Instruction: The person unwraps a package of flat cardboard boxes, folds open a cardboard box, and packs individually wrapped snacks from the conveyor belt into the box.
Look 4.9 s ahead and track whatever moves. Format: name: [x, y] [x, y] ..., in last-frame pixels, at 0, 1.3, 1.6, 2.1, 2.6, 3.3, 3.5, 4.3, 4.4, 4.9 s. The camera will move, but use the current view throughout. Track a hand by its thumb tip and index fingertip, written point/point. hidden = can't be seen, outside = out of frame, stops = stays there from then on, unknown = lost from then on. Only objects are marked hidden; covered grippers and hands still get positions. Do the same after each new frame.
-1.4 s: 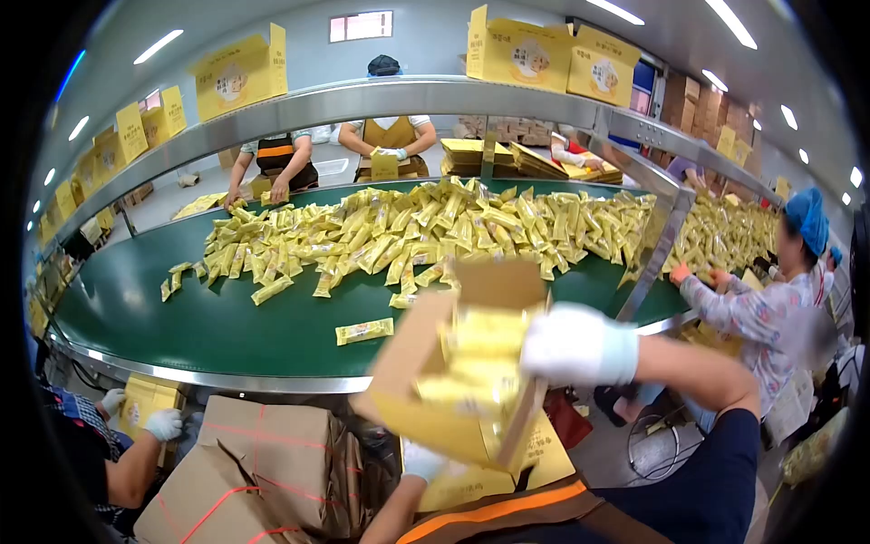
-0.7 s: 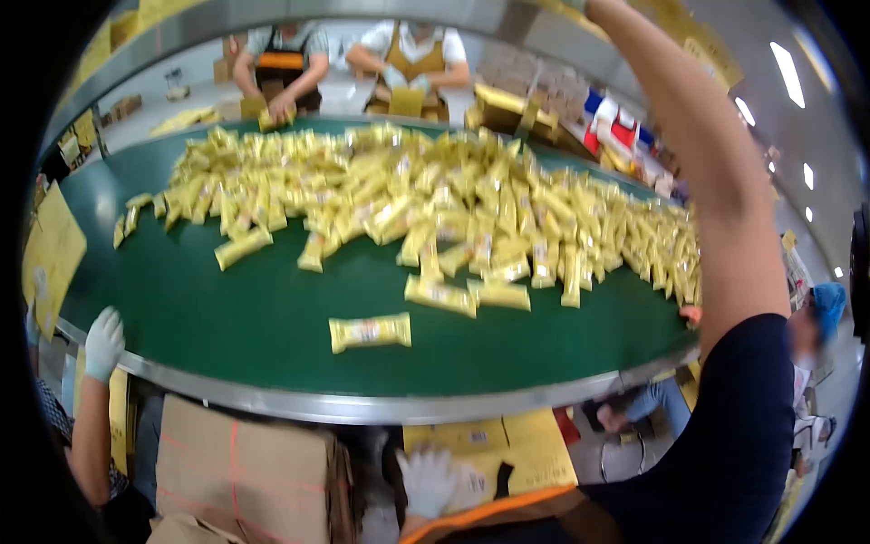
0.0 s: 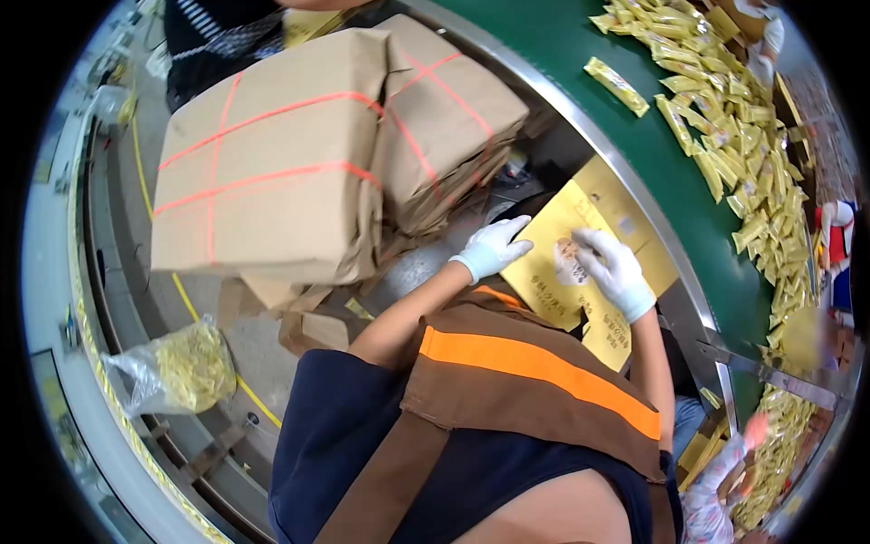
brown paper package wrapping: [272, 160] [289, 202] [288, 250] [366, 139] [431, 140] [427, 155] [426, 155] [425, 162] [427, 162] [446, 150]
red plastic strap: hidden hidden hidden hidden [473, 97] [482, 118] [476, 112] [487, 127] [495, 132] [614, 269]
red plastic strap: hidden hidden hidden hidden [384, 144] [401, 184] [399, 174] [412, 186] [412, 186] [407, 179]
red plastic strap: [220, 143] [234, 181] [231, 209] [312, 132] [402, 73] [435, 71] [490, 56] [488, 64] [490, 62] [443, 78]
left hand: [528, 246]/[523, 219] [352, 239]/[365, 216] [313, 49]/[341, 27] [253, 262]/[270, 238] [356, 226]/[308, 169] [410, 91]/[435, 30] [432, 73]/[469, 30] [447, 72]/[469, 27] [444, 69]/[470, 30] [398, 18]/outside
right hand: [581, 257]/[577, 237] [238, 298]/[226, 270] [234, 339]/[222, 324] [497, 113]/[458, 96] [585, 166]/[565, 153] [477, 93]/[478, 100] [474, 105]/[471, 112] [522, 159]/[512, 159] [545, 133]/[532, 129] [468, 232]/[471, 194]

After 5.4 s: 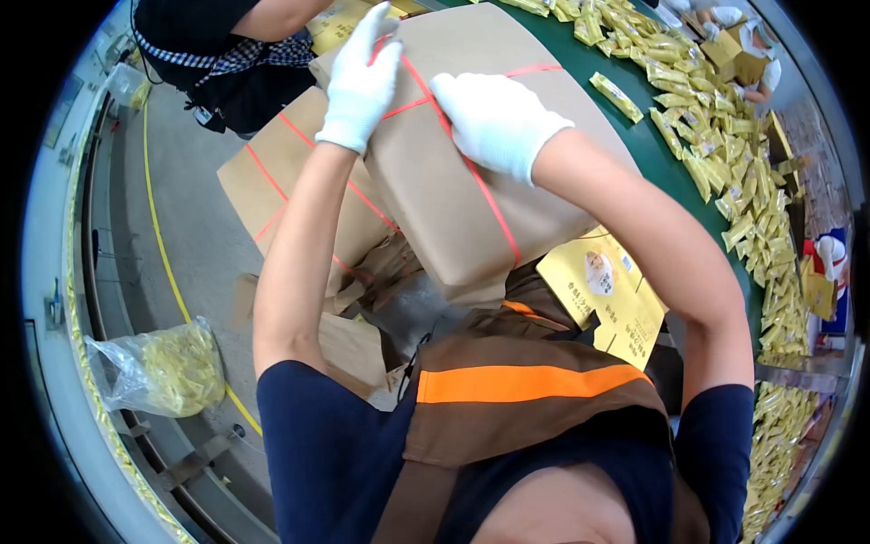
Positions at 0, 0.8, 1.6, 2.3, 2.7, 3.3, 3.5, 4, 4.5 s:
brown paper package wrapping: [483, 156] [456, 169] [491, 159] [497, 156] [504, 162] [525, 160] [531, 158] [507, 178] [532, 183]
red plastic strap: [639, 214] [639, 214] [639, 214] [639, 214] [639, 214] [639, 214] [639, 214] [625, 212] [653, 259]
red plastic strap: [472, 170] [464, 155] [454, 231] [504, 224] [504, 224] [504, 224] [504, 224] [488, 246] [474, 289]
red plastic strap: [408, 106] [535, 75] [486, 91] [457, 88] [464, 108] [592, 75] [592, 75] [586, 71] [606, 74]
left hand: [392, 42]/[381, 10] [413, 92]/[442, 44] [424, 84]/[434, 57] [441, 112]/[451, 66] [438, 119]/[452, 58] [428, 93]/[423, 44] [446, 131]/[453, 86] [359, 137]/[375, 136] [424, 190]/[361, 164]
right hand: [457, 118]/[451, 100] [444, 124]/[423, 110] [440, 197]/[418, 186] [476, 86]/[473, 82] [495, 96]/[485, 89] [381, 208]/[380, 202] [386, 380]/[375, 334] [635, 205]/[591, 200] [662, 196]/[628, 188]

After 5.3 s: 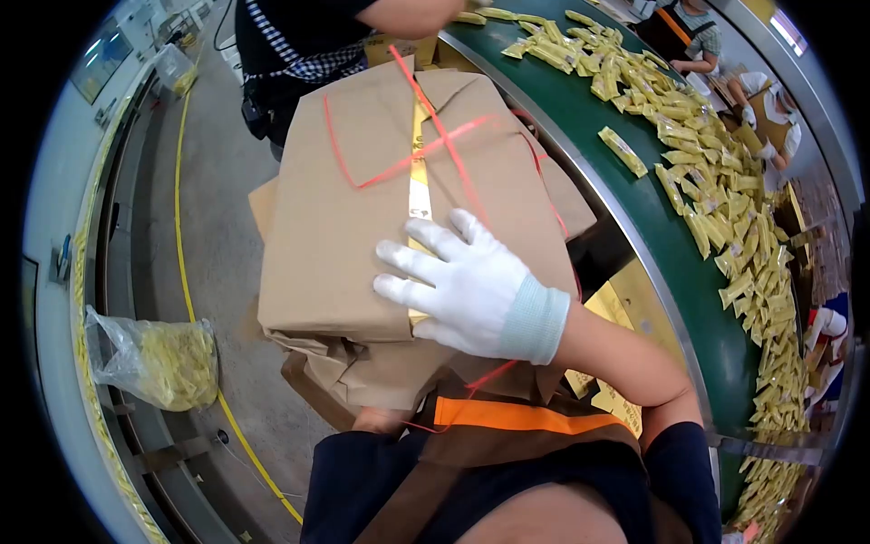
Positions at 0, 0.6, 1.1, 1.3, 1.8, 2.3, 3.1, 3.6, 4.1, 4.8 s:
brown paper package wrapping: [415, 218] [420, 239] [477, 243] [462, 252] [502, 244] stops
red plastic strap: [551, 197] [601, 250] [631, 285] [631, 285] [631, 285] hidden hidden hidden hidden hidden
red plastic strap: [449, 150] [606, 135] stops
red plastic strap: [415, 159] [600, 155] [600, 155] [600, 155] [600, 155] hidden hidden hidden hidden hidden
stack of flat yellow boxes: [420, 170] [468, 251] [468, 251] [468, 251] [443, 266] [499, 284] [697, 443] [659, 436] [639, 414] [661, 416]
yellow cardboard box: hidden hidden hidden hidden [437, 246] [494, 257] [685, 430] [650, 431] [636, 412] [659, 412]
left hand: [466, 285]/[460, 265] [539, 437]/[565, 412] [524, 340]/[526, 275] [499, 333]/[446, 254] [291, 286]/[311, 270] [325, 312]/[321, 271] [734, 386]/[736, 358] [650, 349]/[656, 327] [637, 339]/[628, 340] [658, 346]/[651, 314]
right hand: [428, 330]/[383, 277] [540, 325]/[512, 299] [565, 323]/[563, 293] [530, 306]/[524, 270] [546, 281]/[509, 269] [588, 300]/[577, 266] [666, 504]/[666, 480] [687, 474]/[682, 463] [656, 454]/[659, 444] [676, 469]/[694, 454]

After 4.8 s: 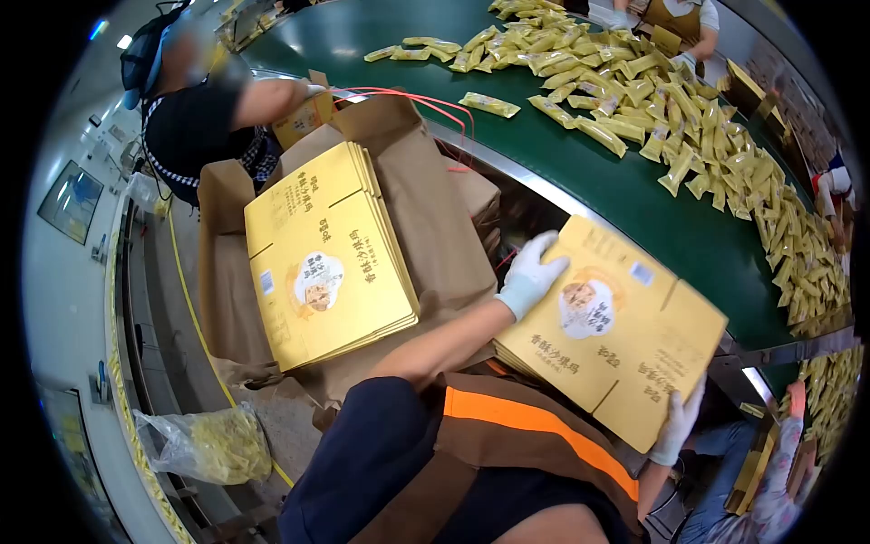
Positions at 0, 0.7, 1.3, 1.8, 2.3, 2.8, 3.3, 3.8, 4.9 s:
stack of flat yellow boxes: [612, 333] [676, 375] stops
yellow cardboard box: [614, 330] [639, 290] [636, 323] [623, 332] [656, 324] [616, 305] [610, 309] [596, 317] [607, 317]
left hand: [569, 259]/[555, 231] [601, 241]/[609, 227] [629, 292]/[653, 301] [668, 318]/[680, 263] [587, 285]/[593, 243] [618, 302]/[636, 279] [640, 284]/[647, 249] [584, 307]/[598, 274] [625, 159]/[621, 137]
right hand: [676, 392]/[699, 368] [731, 326]/[742, 320] [662, 327]/[671, 301] [710, 353]/[704, 342] [706, 361]/[703, 331] [668, 325]/[677, 304] [669, 345]/[681, 328] [637, 355]/[670, 316] [668, 173]/[671, 171]

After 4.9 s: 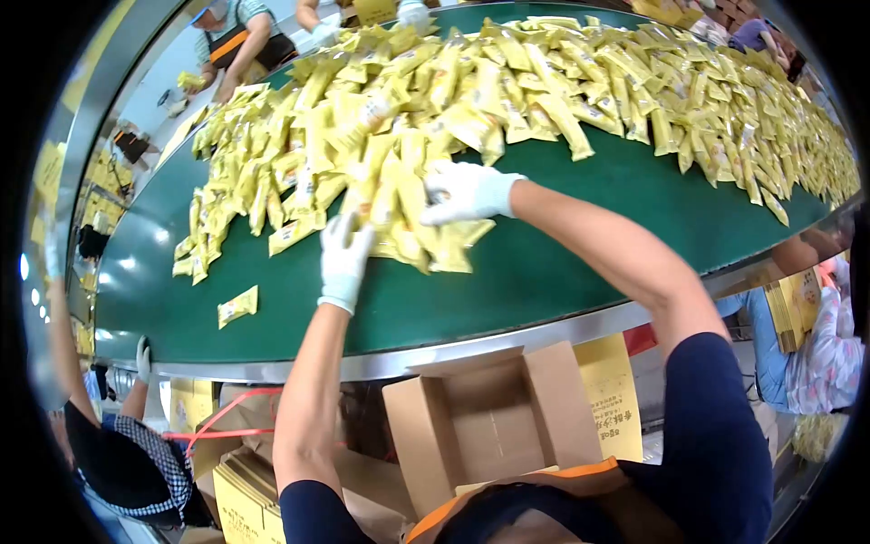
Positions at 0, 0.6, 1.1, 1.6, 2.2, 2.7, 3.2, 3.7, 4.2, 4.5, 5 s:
bunch of yellow wrapped snacks: hidden hidden hidden hidden [519, 252] [440, 277] [473, 267] [442, 287] [440, 303] [391, 278] [408, 288]
bunch of yellow wrapped snacks: hidden hidden hidden hidden hidden [669, 241] [601, 242] [640, 265] [652, 263] [577, 208] [573, 241]
left hand: [378, 236]/[355, 212] [400, 284]/[391, 251] [415, 307]/[389, 251] [432, 298]/[403, 251] [508, 278]/[519, 226] [452, 299]/[441, 258] [467, 296]/[451, 254] [447, 306]/[425, 265] [433, 334]/[434, 274] [405, 311]/[377, 252] [416, 324]/[384, 265]
right hand: [425, 225]/[434, 200] [356, 182]/[349, 153] [497, 174]/[497, 140] [487, 137]/[499, 113] [561, 267]/[571, 223] [659, 257]/[681, 228] [614, 260]/[625, 236] [644, 282]/[655, 254] [657, 294]/[667, 244] [603, 242]/[593, 194] [593, 263]/[594, 220]

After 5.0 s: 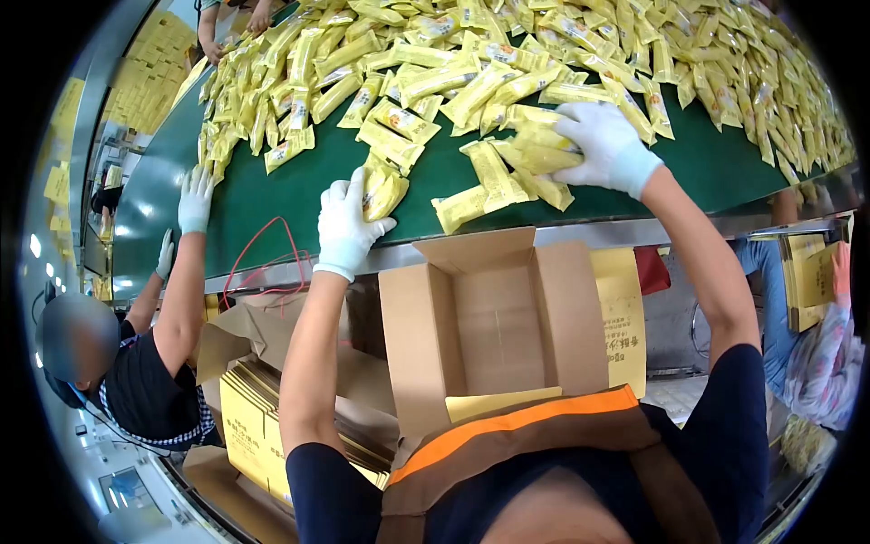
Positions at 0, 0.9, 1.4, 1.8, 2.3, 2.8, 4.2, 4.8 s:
bunch of yellow wrapped snacks: [382, 190] [453, 173] [396, 172] [471, 177] [448, 167] [463, 182] [565, 311] [558, 293]
bunch of yellow wrapped snacks: [541, 147] [585, 130] [568, 146] [568, 177] [610, 184] [638, 197] [543, 336] [544, 373]
left hand: [389, 226]/[360, 169] [459, 209]/[437, 125] [418, 200]/[385, 123] [477, 208]/[458, 123] [462, 204]/[429, 129] [469, 217]/[440, 143] [542, 352]/[572, 271] [559, 303]/[585, 269]
right hand: [563, 171]/[564, 127] [566, 124]/[566, 104] [569, 165]/[562, 131] [568, 209]/[574, 149] [613, 216]/[623, 159] [643, 237]/[653, 178] [528, 373]/[506, 364] [568, 395]/[562, 387]

